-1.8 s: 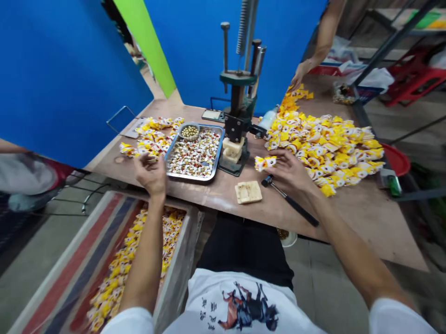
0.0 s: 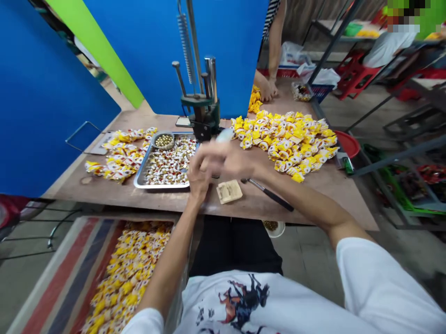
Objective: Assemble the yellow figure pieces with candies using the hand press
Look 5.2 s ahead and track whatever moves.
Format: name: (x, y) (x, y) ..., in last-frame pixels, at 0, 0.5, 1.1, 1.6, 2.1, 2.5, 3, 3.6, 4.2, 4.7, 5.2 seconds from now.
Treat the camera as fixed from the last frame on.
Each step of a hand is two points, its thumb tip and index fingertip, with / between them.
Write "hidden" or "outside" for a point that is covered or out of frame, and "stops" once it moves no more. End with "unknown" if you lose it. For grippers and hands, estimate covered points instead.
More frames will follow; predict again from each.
small black mallet: (268, 192) (268, 192) (268, 192) (268, 192) (268, 192) (268, 192) (265, 187) (256, 184) (266, 188) stops
yellow and white toy figure: hidden (225, 184) (229, 187) (229, 187) (229, 189) (229, 188) (230, 186) (229, 188) (215, 181) (109, 176) hidden
yellow and white toy figure: hidden hidden hidden hidden hidden hidden hidden hidden hidden (277, 163) (254, 166)
left hand: (213, 161)/(205, 156) (216, 181)/(215, 187) (184, 161)/(182, 163) (187, 163)/(188, 162) (223, 184)/(221, 187) (221, 182)/(222, 181) (220, 184)/(221, 181) (222, 183)/(221, 184) (218, 191)/(211, 178) (120, 178)/(101, 177) unknown
right hand: (204, 144)/(198, 159) (225, 194)/(223, 179) (244, 172)/(243, 167) (248, 174)/(246, 172) (221, 181)/(223, 181) (221, 181)/(224, 181) (250, 182)/(255, 177) (247, 181)/(239, 172) (267, 172)/(267, 162) (275, 165)/(271, 153) (251, 174)/(256, 160)

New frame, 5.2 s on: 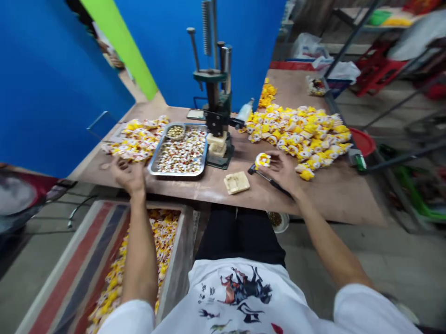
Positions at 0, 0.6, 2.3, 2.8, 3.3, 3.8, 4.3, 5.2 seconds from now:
yellow and white toy figure: (263, 161) (232, 170) (219, 162) (239, 181) stops
right hand: (260, 168)/(265, 155) (239, 189)/(244, 174) (254, 91)/(253, 92) (239, 184)/(237, 175) (255, 173)/(253, 168) (253, 176)/(250, 173) (234, 169)/(231, 164) (229, 176)/(230, 175)

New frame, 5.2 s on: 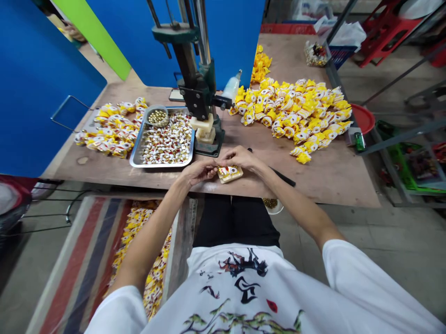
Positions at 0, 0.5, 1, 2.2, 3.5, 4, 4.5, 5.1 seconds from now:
small black mallet: (273, 171) (263, 166) (257, 161) (268, 165) stops
yellow and white toy figure: hidden hidden hidden (261, 133) (201, 138) (199, 140) (198, 143) (227, 171)
right hand: (219, 165)/(220, 164) (258, 165)/(261, 164) (253, 164)/(243, 153) (255, 143)/(262, 129) (242, 85)/(238, 101) (181, 168)/(204, 159) (228, 49)/(239, 31) (226, 171)/(225, 165)

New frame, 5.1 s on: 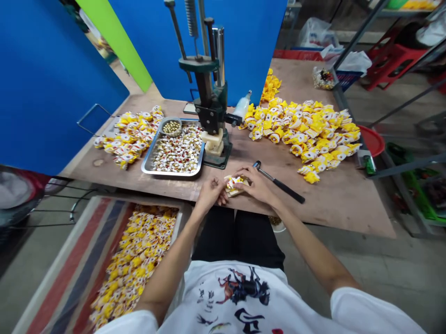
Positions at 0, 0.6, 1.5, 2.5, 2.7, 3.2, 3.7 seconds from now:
small black mallet: (277, 182) (277, 182) (277, 182) (274, 174) (266, 178) (272, 181) (272, 181)
yellow and white toy figure: (235, 184) (235, 181) (236, 184) (236, 182) (236, 182) (232, 177) (129, 160)
yellow and white toy figure: hidden hidden hidden hidden hidden (262, 131) (256, 149)
left hand: (233, 179)/(224, 185) (195, 157)/(189, 159) (232, 177)/(232, 178) (228, 179)/(227, 180) (229, 178)/(227, 180) (226, 184)/(219, 171) (136, 163)/(118, 162)
right hand: (235, 184)/(234, 178) (252, 175)/(249, 175) (228, 177)/(230, 177) (259, 174)/(251, 163) (256, 177)/(246, 167) (260, 142)/(257, 131) (257, 144)/(259, 142)

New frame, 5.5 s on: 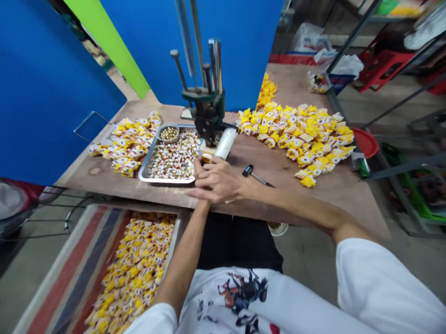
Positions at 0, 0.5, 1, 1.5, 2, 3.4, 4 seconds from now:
green hand press with lever: (209, 121) (216, 122) (226, 122) (234, 121) stops
yellow and white toy figure: hidden (210, 157) (217, 157) (223, 159) (237, 191) stops
right hand: (189, 196)/(207, 195) (275, 38)/(248, 61) unknown

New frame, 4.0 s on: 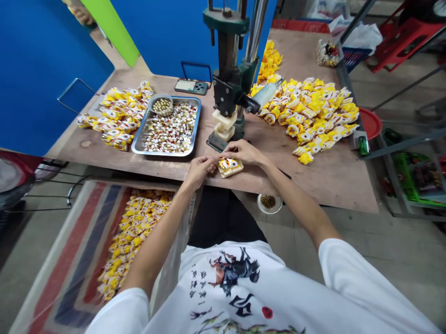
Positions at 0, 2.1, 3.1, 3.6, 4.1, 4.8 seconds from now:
yellow and white toy figure: (228, 164) (116, 116) hidden hidden hidden hidden
yellow and white toy figure: hidden (273, 150) (217, 130) (215, 134) (217, 135) (228, 161)
left hand: (219, 157)/(217, 163) (132, 119)/(109, 111) (226, 132)/(218, 134) (220, 141)/(216, 146) (219, 134)/(209, 138) (226, 160)/(216, 166)
right hand: (221, 157)/(224, 159) (271, 156)/(274, 144) (282, 84)/(265, 102) (192, 127)/(211, 139) unknown

